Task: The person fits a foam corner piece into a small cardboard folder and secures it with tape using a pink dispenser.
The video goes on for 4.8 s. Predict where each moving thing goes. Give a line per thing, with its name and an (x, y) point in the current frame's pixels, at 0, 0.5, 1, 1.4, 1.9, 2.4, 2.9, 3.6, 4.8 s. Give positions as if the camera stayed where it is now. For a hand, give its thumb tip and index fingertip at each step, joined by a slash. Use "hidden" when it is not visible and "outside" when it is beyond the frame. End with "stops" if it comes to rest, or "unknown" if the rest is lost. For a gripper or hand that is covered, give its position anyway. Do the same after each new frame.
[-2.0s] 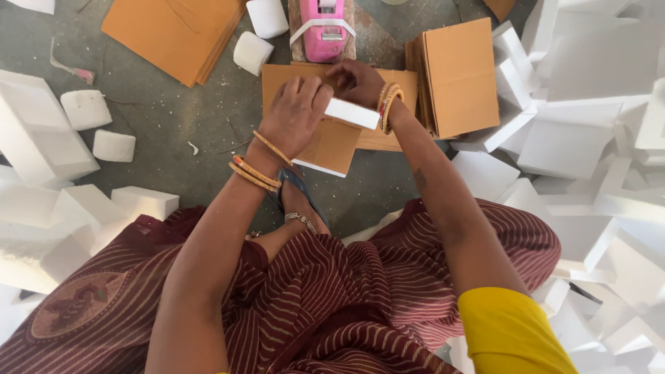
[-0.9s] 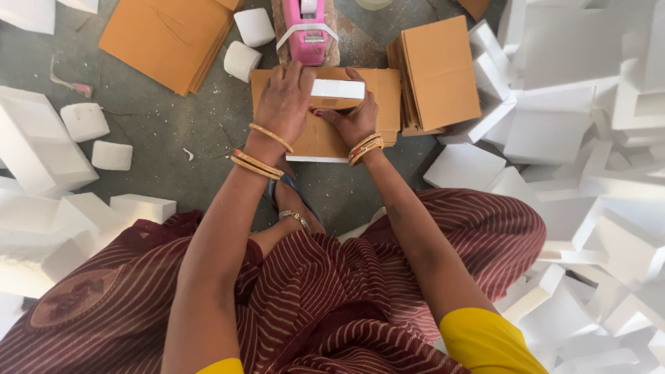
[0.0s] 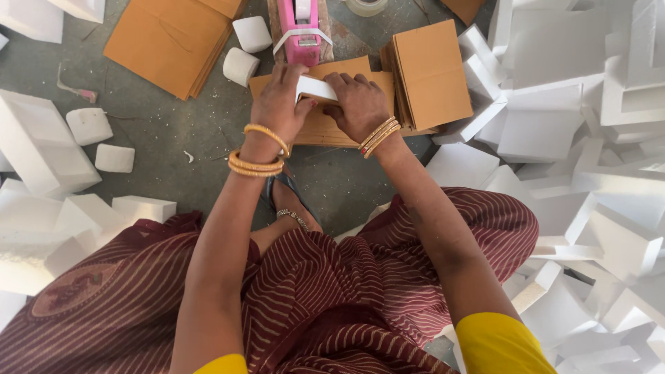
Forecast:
foam corner with cardboard cover: (314, 91) (326, 99) (326, 76) (326, 82) (329, 90) (327, 97) (327, 96) (327, 103) (329, 126)
left hand: (312, 102)/(304, 68) (313, 106)/(302, 76) (313, 78)/(293, 53) (308, 90)/(301, 61) (310, 101)/(303, 73) (311, 108)/(305, 79) (311, 110)/(304, 79) (311, 114)/(304, 86) (312, 136)/(314, 113)
right hand: (326, 113)/(330, 83) (317, 27)/(321, 42) (327, 104)/(330, 106) (323, 93)/(345, 102) (325, 108)/(352, 82) (365, 71)/(361, 51) (317, 63)/(317, 33) (312, 75)/(312, 33) (324, 107)/(340, 53)

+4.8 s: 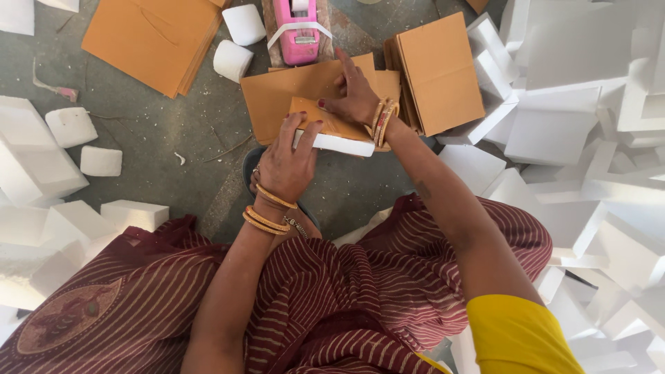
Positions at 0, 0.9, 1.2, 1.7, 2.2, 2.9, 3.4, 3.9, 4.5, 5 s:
foam corner with cardboard cover: (330, 131) (329, 135) (304, 124) (310, 111) (317, 142) hidden hidden hidden hidden hidden
white foam corner piece: (499, 118) (499, 118) (499, 118) (499, 118) (499, 118) (499, 118) (499, 118) (499, 118) (525, 130) (534, 121)
left hand: (313, 146)/(315, 123) (311, 151)/(317, 131) (290, 127)/(275, 107) (288, 121)/(268, 97) (256, 138)/(255, 126) (285, 144)/(276, 133) stops
right hand: (324, 106)/(340, 48) (327, 103)/(320, 75) (356, 88)/(361, 57) (359, 140)/(379, 87) (368, 173)/(377, 130) outside (471, 142)/(494, 119) (464, 157)/(480, 146) (471, 122)/(507, 112) (485, 126)/(518, 106)

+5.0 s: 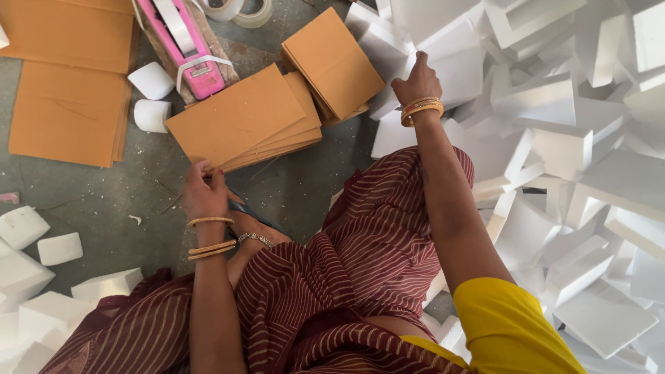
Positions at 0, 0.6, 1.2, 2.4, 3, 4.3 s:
white foam corner piece: (439, 60) (413, 43) (215, 123) (226, 106) (220, 114) (205, 128)
long cardboard sheet: (235, 117) (235, 117) (235, 117) (175, 138) (176, 136) (181, 136)
left hand: (220, 172)/(208, 165) (224, 169)/(212, 162) (201, 166)/(184, 160) (206, 163)/(195, 153) (242, 130)/(209, 116) (234, 162)/(212, 154)
right hand: (401, 83)/(421, 53) (485, 26)/(491, 8) (270, 65)/(267, 67) (259, 87)/(258, 73) (260, 98)/(258, 69) (263, 127)/(267, 103)

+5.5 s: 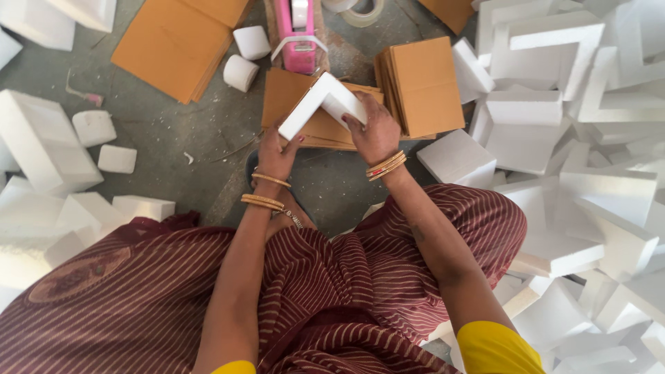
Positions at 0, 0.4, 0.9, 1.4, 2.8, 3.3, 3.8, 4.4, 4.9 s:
white foam corner piece: (324, 100) (311, 108) (326, 102) (324, 102) (335, 76) (332, 74) (334, 76) (317, 75) (314, 82)
small creased cardboard sheet: (428, 86) (428, 86) (429, 72) (407, 58) (324, 116) (323, 114) (325, 117) (320, 113) (317, 118)
left hand: (301, 133)/(286, 111) (302, 95)/(294, 65) (311, 87)/(305, 57) (314, 90)/(309, 64) (312, 97)/(311, 66) (309, 94)/(309, 63) (311, 99)/(311, 67) (311, 104)/(289, 77) (306, 103)/(290, 83)
right hand: (345, 115)/(358, 93) (323, 122)/(337, 107) (400, 97)/(459, 53) (377, 101)/(427, 55) (327, 102)/(360, 80) (323, 102)/(347, 75) (330, 100)/(333, 80) (324, 101)/(329, 87) (321, 104)/(329, 86)

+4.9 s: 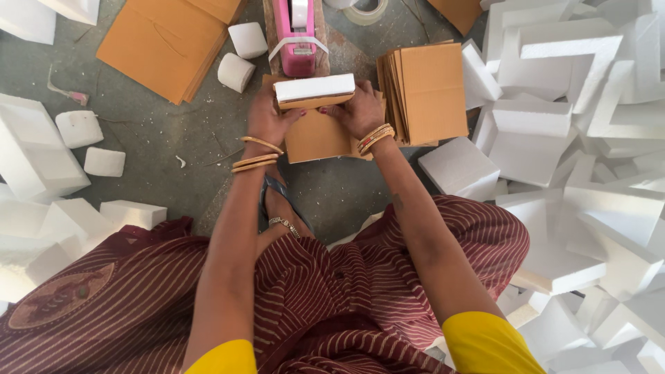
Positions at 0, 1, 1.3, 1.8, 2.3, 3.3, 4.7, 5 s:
white foam corner piece: (315, 88) (324, 90) (321, 91) (324, 83) (327, 81) (319, 96) (324, 99) (335, 98)
left hand: (305, 109)/(290, 89) (306, 110)/(296, 84) (304, 110)/(295, 83) (299, 100)/(296, 81) (304, 103)/(298, 79) (311, 118)/(295, 86) (315, 111)/(305, 84) (316, 110)/(306, 87)
right hand: (321, 111)/(330, 92) (333, 108)/(327, 89) (321, 40)/(320, 46) (326, 124)/(326, 122) (324, 105)/(345, 101) (346, 94)/(343, 53) (322, 79)/(325, 43) (326, 85)/(336, 41)

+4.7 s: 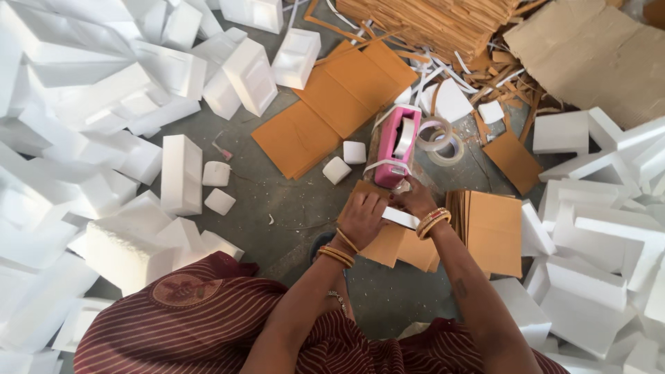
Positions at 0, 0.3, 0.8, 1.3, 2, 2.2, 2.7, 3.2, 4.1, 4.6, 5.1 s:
white foam corner piece: (397, 217) (400, 219) (397, 211) (403, 208) (394, 209) (388, 208) (373, 198) (371, 181) (367, 188) (370, 199) (378, 203)
small creased cardboard sheet: (382, 243) (382, 243) (379, 239) (379, 239) (374, 237) (373, 235) (368, 228) (370, 202) (354, 197) (351, 208) (366, 229)
left hand: (387, 224)/(386, 202) (387, 224)/(386, 205) (385, 218)/(383, 195) (379, 205)/(389, 187) (374, 210)/(378, 194) (371, 216)/(372, 194) (362, 212)/(345, 189) (360, 198)/(334, 187) (360, 200)/(339, 191) (350, 217)/(355, 212) (375, 250)/(377, 249)
right hand: (392, 201)/(399, 177) (392, 207)/(407, 177) (403, 212)/(422, 179) (387, 216)/(413, 186) (380, 222)/(398, 208) (377, 222)/(400, 208) (381, 220)/(402, 204) (380, 230)/(394, 220) (368, 242)/(396, 216) (381, 245)/(401, 224) (398, 222)/(400, 197)

